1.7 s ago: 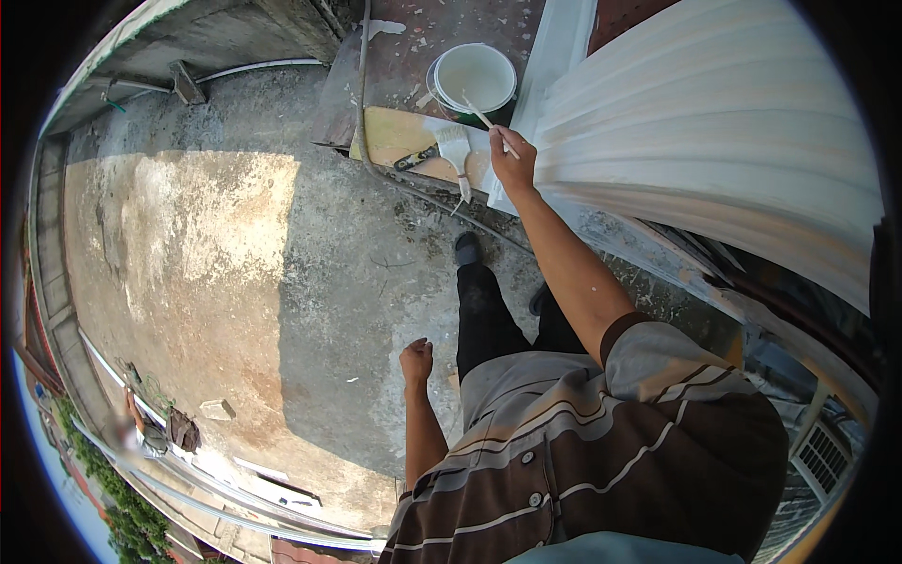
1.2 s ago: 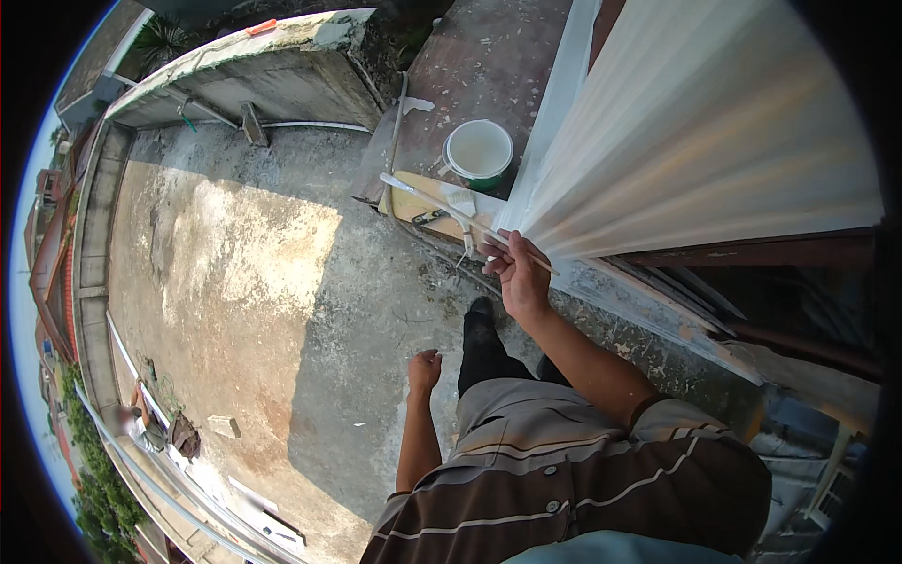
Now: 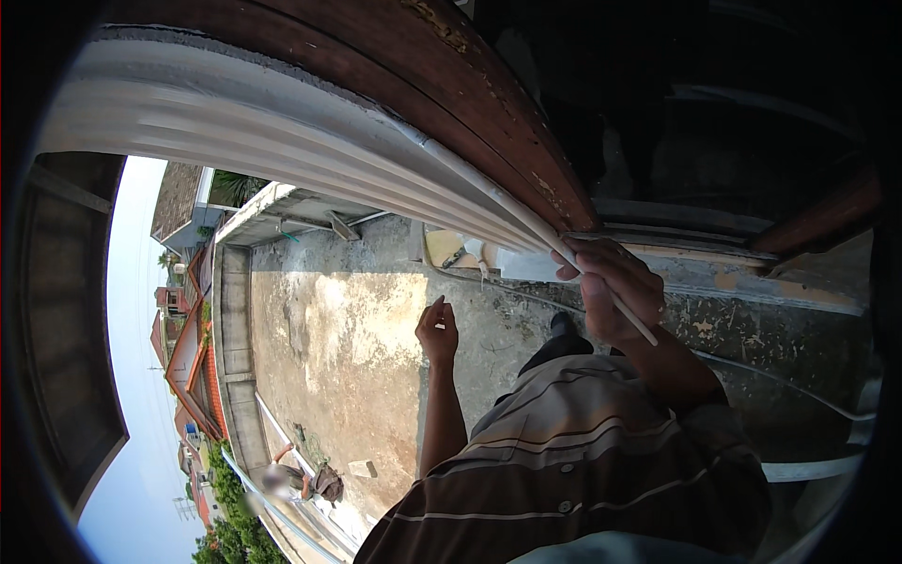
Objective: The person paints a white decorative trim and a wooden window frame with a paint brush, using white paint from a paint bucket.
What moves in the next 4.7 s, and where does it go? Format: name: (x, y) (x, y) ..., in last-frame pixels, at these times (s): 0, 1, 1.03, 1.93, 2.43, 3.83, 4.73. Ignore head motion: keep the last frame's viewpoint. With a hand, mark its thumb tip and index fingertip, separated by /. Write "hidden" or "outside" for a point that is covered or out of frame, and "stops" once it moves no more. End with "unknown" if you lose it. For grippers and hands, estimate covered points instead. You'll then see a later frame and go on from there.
thin long-handled paint brush: (528, 219) (521, 225) (524, 226) (530, 220) (502, 191) (475, 194) (392, 143)
left hand: (447, 305)/(443, 297) (444, 302)/(440, 293) (444, 303)/(439, 293) (443, 301)/(442, 295) (443, 298)/(438, 288) (439, 280)/(428, 262) (425, 288)/(409, 275)
right hand: (587, 285)/(576, 255) (572, 263)/(564, 247) (573, 266)/(566, 253) (578, 259)/(572, 241) (553, 235)/(543, 211) (516, 229)/(509, 201) (431, 166)/(408, 135)

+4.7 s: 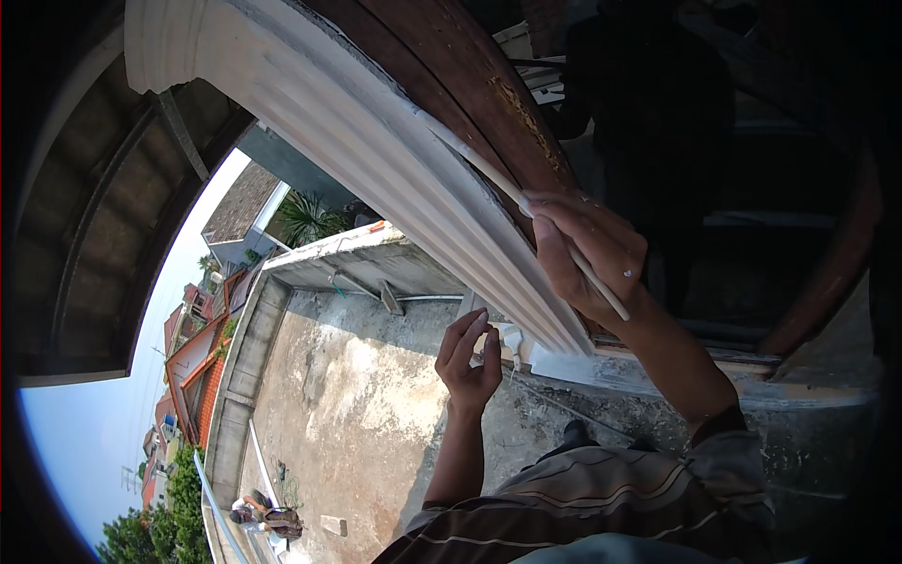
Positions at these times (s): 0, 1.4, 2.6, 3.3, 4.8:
thin long-handled paint brush: (527, 204) (545, 235) (590, 318) (604, 320) (596, 324)
left hand: (489, 329)/(484, 311) (488, 335)/(482, 320) (503, 350)/(500, 335) (500, 352)/(497, 337) (503, 356)/(499, 343)
right hand: (542, 220)/(535, 203) (564, 252)/(559, 239) (609, 340)/(610, 331) (610, 329)/(607, 314) (609, 344)/(611, 332)

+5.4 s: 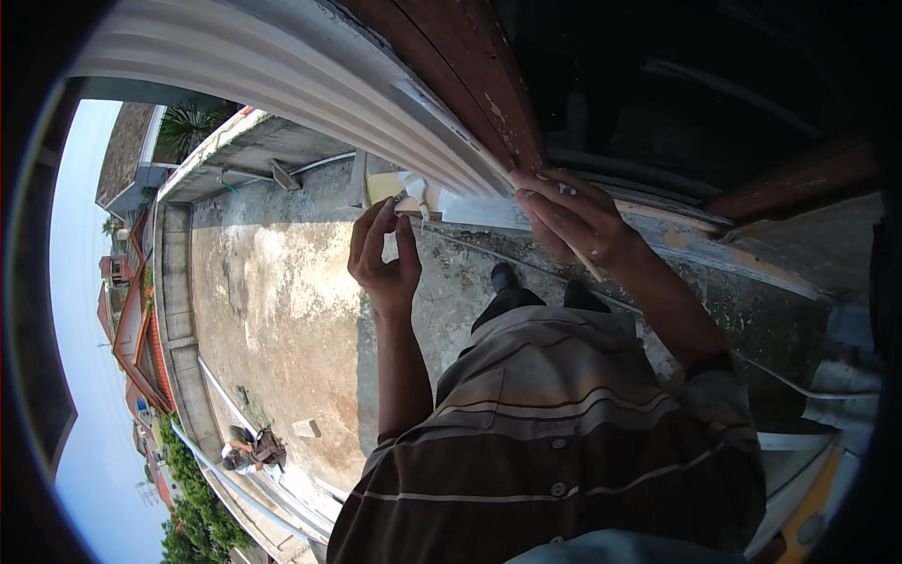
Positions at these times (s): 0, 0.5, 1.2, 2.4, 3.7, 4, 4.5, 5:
thin long-handled paint brush: (507, 180) (525, 193) (391, 222) (427, 141) (424, 150) (416, 146) (363, 195) (491, 203)
left hand: (401, 216)/(392, 198) (407, 225)/(401, 209) (378, 255)/(377, 253) (396, 332)/(398, 334) (393, 329)/(395, 331) (393, 327)/(394, 330) (398, 298)/(398, 297) (420, 265)/(420, 263)
right hand: (532, 211)/(528, 201) (546, 218)/(542, 207) (403, 236)/(391, 228) (425, 137)/(428, 139) (436, 138)/(433, 151) (430, 138)/(427, 150) (378, 199)/(378, 198) (550, 233)/(551, 228)

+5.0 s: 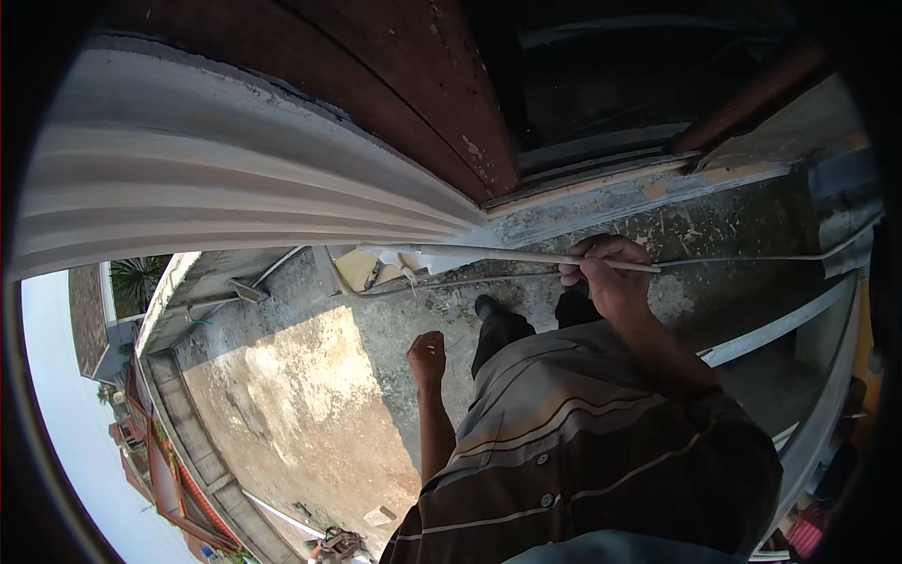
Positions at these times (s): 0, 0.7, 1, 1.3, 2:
thin long-handled paint brush: (514, 255) (548, 249) (540, 251) (551, 254) (538, 244)
left hand: (438, 333)/(437, 331) (450, 297)/(449, 293) (464, 299)/(464, 295) (452, 308)/(452, 303) (455, 317)/(456, 312)
right hand: (586, 262)/(586, 256) (576, 265)/(578, 265) (571, 269)/(573, 269) (569, 266)/(568, 264) (547, 248)/(546, 251)

